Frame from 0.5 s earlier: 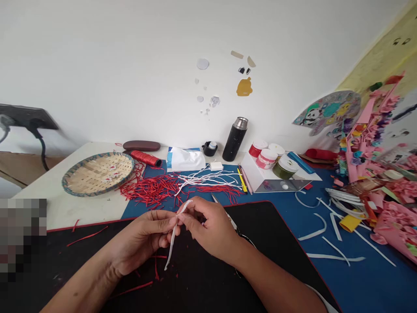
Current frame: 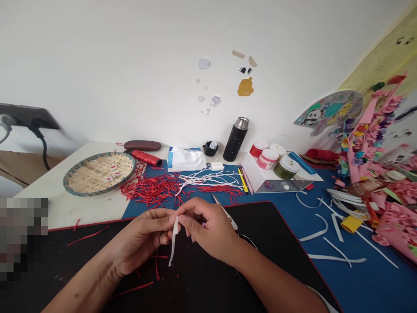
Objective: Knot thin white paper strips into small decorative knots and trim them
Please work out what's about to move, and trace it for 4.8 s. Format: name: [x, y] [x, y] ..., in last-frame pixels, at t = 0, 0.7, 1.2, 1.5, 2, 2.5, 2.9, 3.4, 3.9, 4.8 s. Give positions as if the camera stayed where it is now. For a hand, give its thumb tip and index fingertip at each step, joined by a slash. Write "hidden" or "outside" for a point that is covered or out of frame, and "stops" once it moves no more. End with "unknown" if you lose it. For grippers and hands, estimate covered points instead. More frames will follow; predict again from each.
thin white paper strip: [175, 230] [186, 219] [187, 220] [187, 219] [187, 221] [186, 221] [185, 220] [180, 218] [176, 218] [177, 223]
left hand: [180, 219]/[180, 223] [182, 209]/[182, 207] [184, 212]/[185, 213] [185, 213]/[186, 213] [184, 215]/[187, 217] [184, 216]/[188, 219] [184, 211]/[185, 212] [179, 207]/[178, 210] [177, 206]/[175, 210] [170, 210]/[174, 204]
right hand: [177, 218]/[174, 218] [181, 206]/[182, 213] [178, 208]/[184, 218] [178, 207]/[184, 218] [178, 210]/[185, 220] [178, 211]/[185, 219] [180, 206]/[185, 218] [178, 206]/[182, 219] [176, 210]/[176, 225] [176, 219]/[179, 236]

